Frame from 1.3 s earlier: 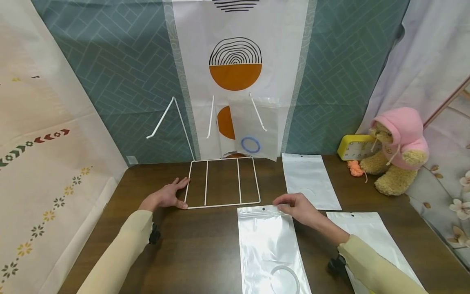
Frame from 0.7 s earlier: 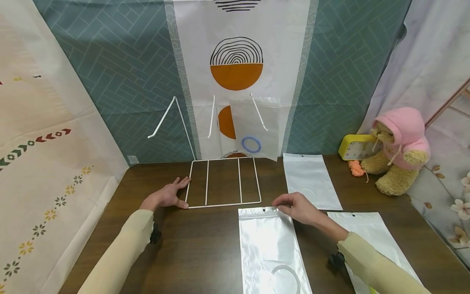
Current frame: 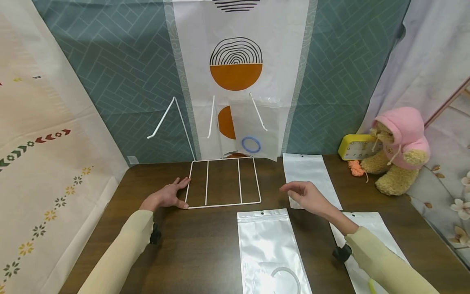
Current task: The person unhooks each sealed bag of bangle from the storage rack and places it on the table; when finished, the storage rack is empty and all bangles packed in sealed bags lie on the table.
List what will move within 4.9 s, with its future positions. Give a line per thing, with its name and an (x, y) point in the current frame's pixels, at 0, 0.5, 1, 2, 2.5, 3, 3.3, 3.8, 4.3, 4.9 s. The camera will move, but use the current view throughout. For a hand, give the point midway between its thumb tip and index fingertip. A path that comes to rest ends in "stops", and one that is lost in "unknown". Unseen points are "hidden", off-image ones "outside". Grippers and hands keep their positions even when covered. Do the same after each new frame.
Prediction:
sealed bag with blue bangle: (255, 129) (255, 129) (255, 129) (255, 129) (254, 129) (254, 129) (254, 129) (257, 135) (260, 140) (263, 146)
right hand: (283, 192) (293, 156) (289, 124) (268, 102) (263, 99) (261, 100) (262, 101) (265, 104) (268, 108) (272, 114)

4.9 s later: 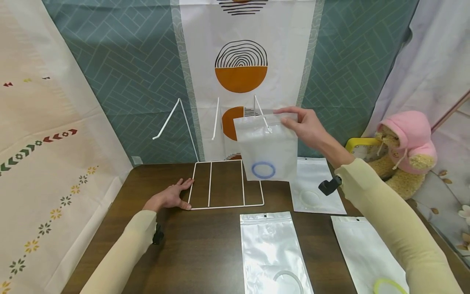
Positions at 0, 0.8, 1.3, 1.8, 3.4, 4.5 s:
sealed bag with blue bangle: (267, 149) (270, 158) (272, 163) (274, 169) (196, 230) (201, 255)
right hand: (276, 116) (281, 125) (284, 130) (286, 136) (210, 196) (210, 214)

